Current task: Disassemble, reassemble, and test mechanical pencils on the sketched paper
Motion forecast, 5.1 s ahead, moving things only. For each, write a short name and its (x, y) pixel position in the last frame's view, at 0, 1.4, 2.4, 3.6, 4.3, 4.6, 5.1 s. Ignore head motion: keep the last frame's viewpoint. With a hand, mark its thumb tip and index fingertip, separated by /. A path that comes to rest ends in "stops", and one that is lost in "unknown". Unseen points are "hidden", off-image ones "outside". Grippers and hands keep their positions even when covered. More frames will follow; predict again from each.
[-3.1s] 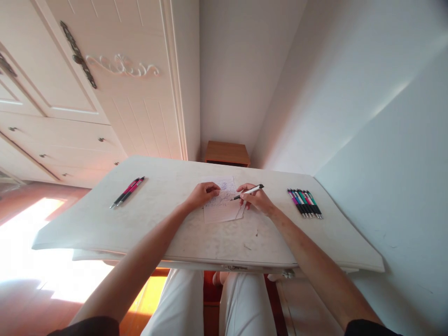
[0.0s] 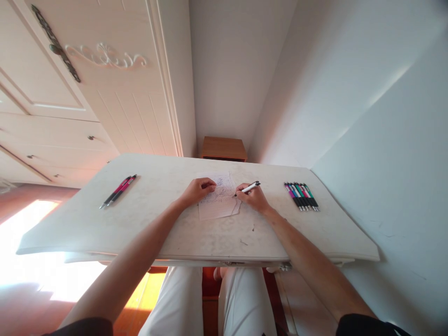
right hand: (239, 193)/(237, 195) (240, 192)/(238, 195) (241, 190)/(240, 193) (239, 185)/(239, 186) (239, 185)/(239, 188) (238, 185)/(238, 188) (236, 188)/(234, 190)

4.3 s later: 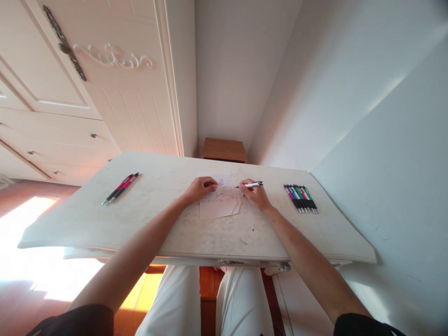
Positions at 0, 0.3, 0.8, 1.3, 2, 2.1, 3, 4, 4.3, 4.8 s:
white mechanical pencil with black grip: (249, 185) (249, 185) (246, 188) (233, 195) (233, 195) (233, 196) (236, 194) stops
right hand: (240, 185)/(240, 188) (239, 185)/(239, 188) (237, 188)/(235, 190) (223, 199)/(222, 201) (223, 199)/(221, 201) (223, 198)/(221, 199) (226, 196)/(225, 199) stops

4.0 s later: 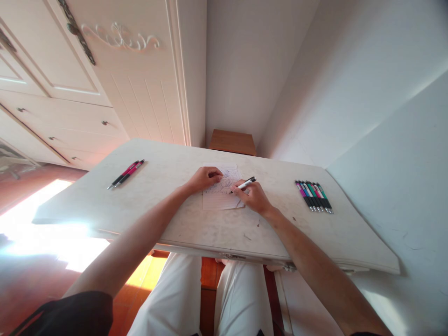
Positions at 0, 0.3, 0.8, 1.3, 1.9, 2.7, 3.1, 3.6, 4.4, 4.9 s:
white mechanical pencil with black grip: (243, 186) (242, 187) (243, 184) (244, 184) (245, 184) (255, 176) (255, 176) (255, 175) (255, 173) (250, 175)
right hand: (231, 188)/(230, 192) (231, 189)/(230, 193) (232, 187)/(232, 192) (232, 187)/(233, 192) (232, 187)/(233, 192) (245, 174)/(244, 182) (245, 174)/(245, 181) (246, 174)/(245, 181) (254, 172)/(255, 166) (249, 178)/(254, 159)

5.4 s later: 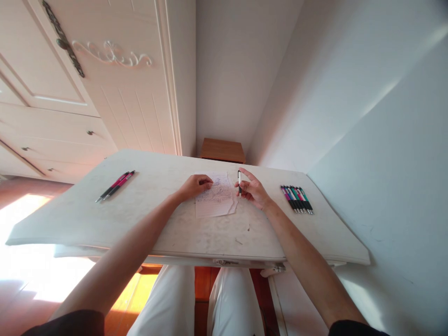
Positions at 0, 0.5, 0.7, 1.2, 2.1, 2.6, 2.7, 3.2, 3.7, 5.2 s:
white mechanical pencil with black grip: (239, 183) (243, 181) (243, 183) (250, 182) (310, 195) (309, 199) (309, 199) (311, 200) stops
pink mechanical pencil with black grip: (120, 185) (120, 185) (120, 185) (120, 185) (120, 185) (120, 185) (120, 185) (120, 185) (120, 185) (145, 177)
left hand: (212, 185)/(213, 186) (213, 186)/(213, 185) (210, 178)/(210, 177) (193, 171)/(194, 170) (193, 173)/(195, 173) (193, 173)/(196, 174) (193, 173)/(196, 174) (193, 173)/(196, 173) (149, 179)/(154, 173) (144, 190)/(139, 181)
right hand: (240, 183)/(240, 169) (243, 182)/(244, 168) (243, 183)/(243, 170) (249, 184)/(250, 180) (319, 197)/(313, 199) (314, 199)/(311, 202) (314, 199)/(310, 202) (304, 196)/(299, 195) (245, 201)/(241, 201) (251, 200)/(246, 199)

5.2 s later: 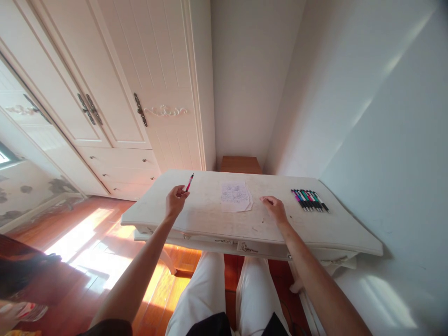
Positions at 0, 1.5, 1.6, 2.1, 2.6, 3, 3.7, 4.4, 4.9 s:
pink mechanical pencil with black grip: (188, 185) (227, 187) (227, 187) (226, 188) (235, 190) stops
left hand: (189, 192)/(185, 187) (230, 190)/(223, 177) (230, 190)/(224, 177) (230, 191)/(225, 187) (233, 189)/(231, 187) (233, 188)/(229, 193) (230, 184)/(229, 191) (225, 181)/(223, 191) (230, 184)/(228, 188)
right hand: (263, 199)/(260, 199) (259, 198)/(256, 200) (254, 197)/(251, 199) (242, 190)/(239, 196) (249, 186)/(249, 196) (250, 186)/(252, 196) stops

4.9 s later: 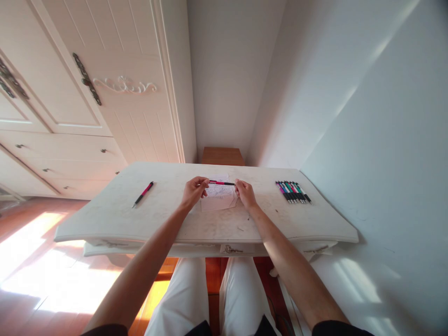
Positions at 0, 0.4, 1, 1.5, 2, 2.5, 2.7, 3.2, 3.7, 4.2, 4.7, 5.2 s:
left hand: (210, 180)/(209, 184) (207, 177)/(207, 185) (207, 177)/(204, 190) (211, 181)/(208, 182) (207, 178)/(205, 191) (209, 181)/(208, 186) (207, 178)/(206, 191) (211, 184)/(211, 184) (207, 179)/(203, 193) (214, 185)/(210, 181) (207, 179)/(206, 191) (203, 176)/(203, 193)

